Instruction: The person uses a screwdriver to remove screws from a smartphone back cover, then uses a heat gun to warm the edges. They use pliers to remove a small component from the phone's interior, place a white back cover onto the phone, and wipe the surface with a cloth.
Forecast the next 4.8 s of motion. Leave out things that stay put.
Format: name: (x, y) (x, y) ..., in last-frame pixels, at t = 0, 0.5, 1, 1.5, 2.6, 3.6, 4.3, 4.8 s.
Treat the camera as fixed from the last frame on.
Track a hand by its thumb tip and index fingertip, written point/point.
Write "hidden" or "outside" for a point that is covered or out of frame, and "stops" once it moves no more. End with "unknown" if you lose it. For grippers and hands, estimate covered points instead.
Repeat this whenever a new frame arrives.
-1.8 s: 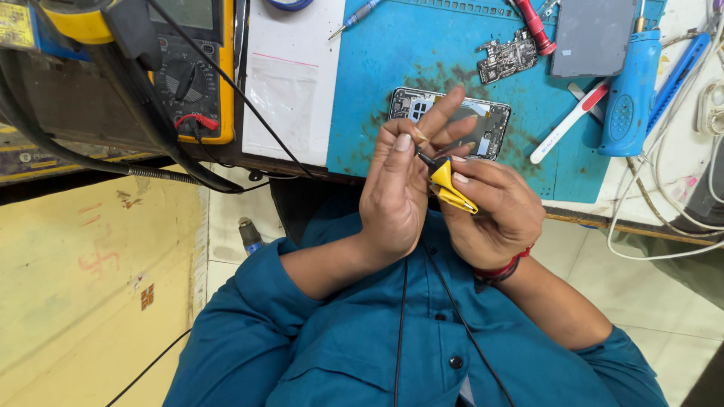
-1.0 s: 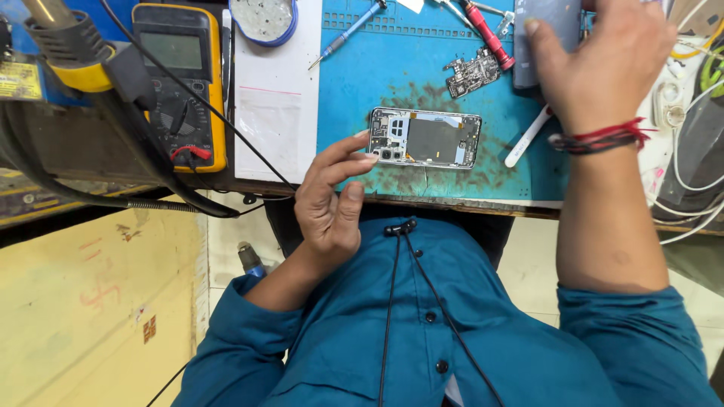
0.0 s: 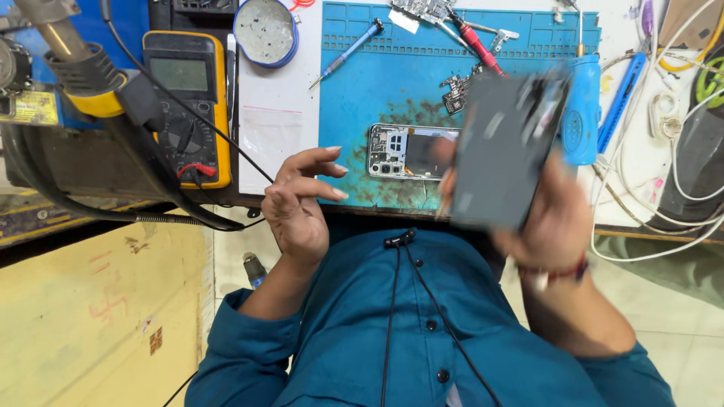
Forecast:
white phone back cover with dark inner side: (508, 150) (608, 176) (421, 158) (411, 150) (403, 148) (410, 146) (420, 147) (422, 149)
left hand: (275, 189)/(335, 186) (321, 244)/(325, 243) (331, 269)/(311, 245) (375, 204)/(351, 143) (392, 185)/(374, 100) (386, 176)/(371, 97) (382, 176)/(370, 123) (381, 179)/(371, 122)
right hand: (554, 163)/(491, 140) (609, 210)/(583, 154) (432, 189)/(427, 146) (427, 182)/(421, 136) (424, 184)/(418, 141) (421, 179)/(421, 122) (463, 185)/(479, 127) (467, 181)/(473, 167)

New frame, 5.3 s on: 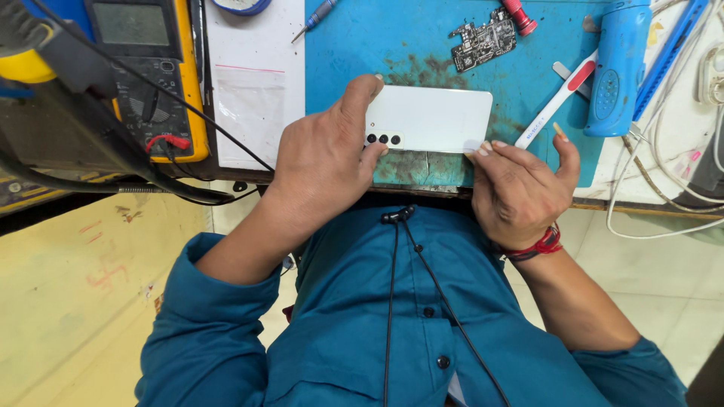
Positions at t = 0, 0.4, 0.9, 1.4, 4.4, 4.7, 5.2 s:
small white wiping cloth: hidden hidden hidden hidden hidden (450, 194) (456, 136)
left hand: (382, 148)/(371, 83) (382, 174)/(352, 119) (408, 309)/(389, 165) (390, 252)/(331, 77) unknown
right hand: (483, 156)/(480, 151) (501, 173)/(508, 179) (386, 220)/(371, 196) (434, 239)/(414, 216) (500, 180)/(530, 128) (442, 200)/(441, 168) (459, 159)/(457, 146)

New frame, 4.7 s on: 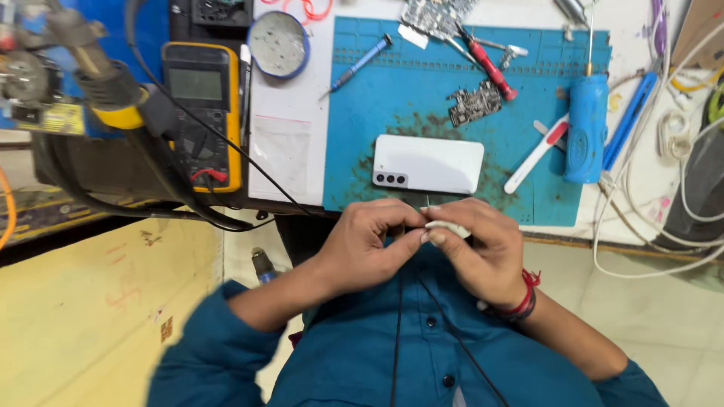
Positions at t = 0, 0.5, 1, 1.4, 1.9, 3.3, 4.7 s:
small white wiping cloth: (446, 228) (451, 178) (434, 173) (469, 179) (497, 182) (457, 164) (425, 181)
left hand: (419, 234)/(420, 226) (402, 189)/(412, 130) (402, 183)/(412, 129) (402, 183)/(412, 126) (403, 182)/(412, 125) (404, 175)/(415, 126) (400, 190)/(413, 130)
right hand: (439, 234)/(438, 205) (454, 198)/(452, 187) (435, 204)/(422, 183) (471, 211)/(449, 186) (501, 213)/(486, 188) (455, 203)/(437, 178) (432, 198)/(414, 171)

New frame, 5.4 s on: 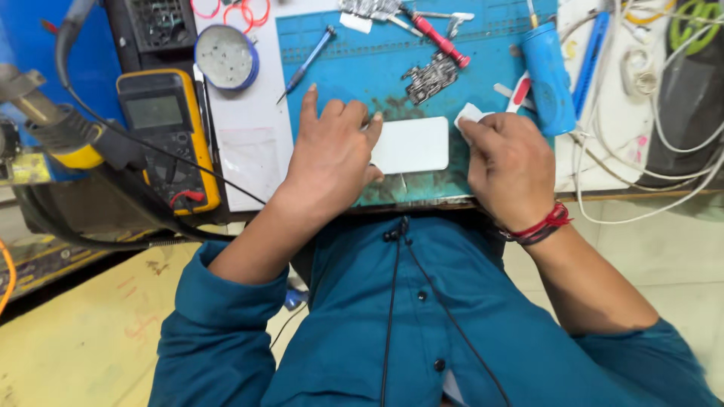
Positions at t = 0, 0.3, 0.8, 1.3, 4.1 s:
small white wiping cloth: (471, 115) (468, 131) (440, 140) (442, 117) (382, 135)
left hand: (376, 179)/(378, 120) (398, 178)/(384, 102) (422, 134)/(431, 123) (433, 117)/(439, 92) (386, 50)/(385, 11)
right hand: (479, 140)/(470, 126) (493, 126)/(485, 111) (448, 149)/(445, 138) (457, 124)/(456, 108) (402, 167)/(377, 150)

